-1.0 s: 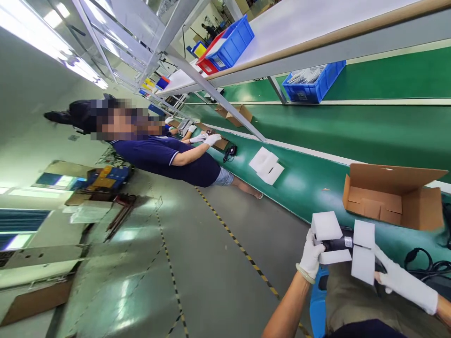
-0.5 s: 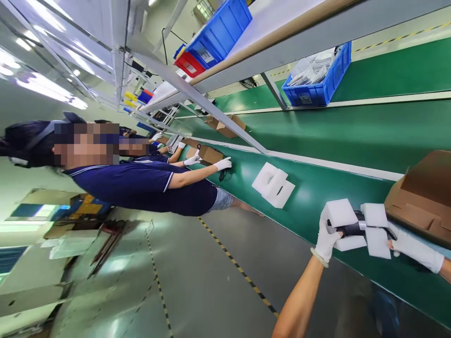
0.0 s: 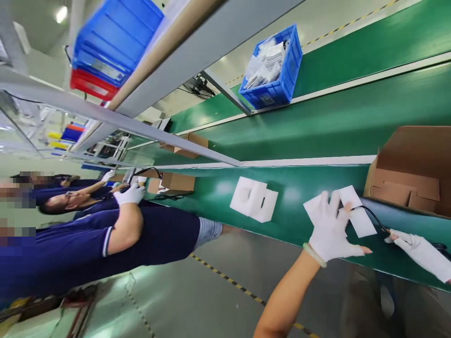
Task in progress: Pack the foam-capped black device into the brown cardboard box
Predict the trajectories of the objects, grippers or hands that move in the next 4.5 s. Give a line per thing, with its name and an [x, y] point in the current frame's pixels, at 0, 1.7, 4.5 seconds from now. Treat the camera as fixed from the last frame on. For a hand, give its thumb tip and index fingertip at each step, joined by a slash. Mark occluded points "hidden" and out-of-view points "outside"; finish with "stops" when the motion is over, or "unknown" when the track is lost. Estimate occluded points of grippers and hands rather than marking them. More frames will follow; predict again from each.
foam-capped black device: [342, 214] [335, 215] outside
left hand: [362, 250]/[346, 205] [361, 214]/[340, 193] [432, 196]/[441, 162]
right hand: [391, 236]/[384, 234] [350, 224]/[344, 226] outside

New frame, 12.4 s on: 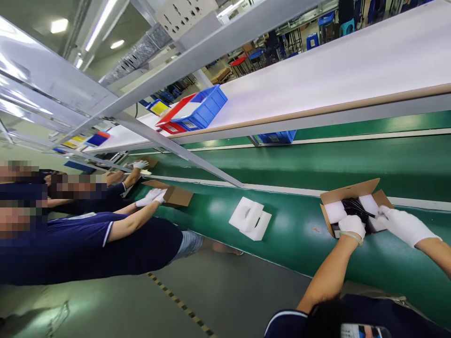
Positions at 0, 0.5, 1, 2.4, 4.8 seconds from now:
foam-capped black device: [351, 212] [351, 212] [354, 222] [355, 221] hidden
brown cardboard box: [354, 207] [354, 207] [354, 207] [354, 207] [351, 229]
black power adapter with cable: [357, 215] [357, 222] [356, 229] [357, 224] hidden
left hand: [364, 226]/[359, 225] [333, 228]/[334, 222] [357, 226]/[360, 214] [361, 229]/[360, 212] [335, 241]/[331, 230]

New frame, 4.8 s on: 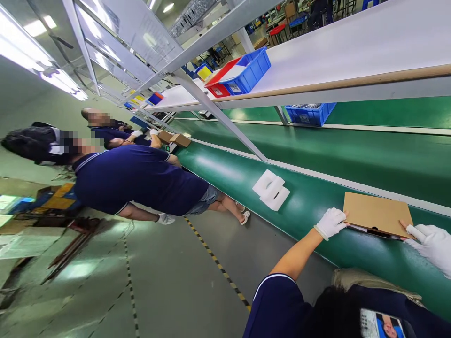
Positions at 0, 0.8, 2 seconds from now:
left hand: [350, 226]/[347, 215] [356, 238]/[359, 232] [370, 233]/[366, 224]

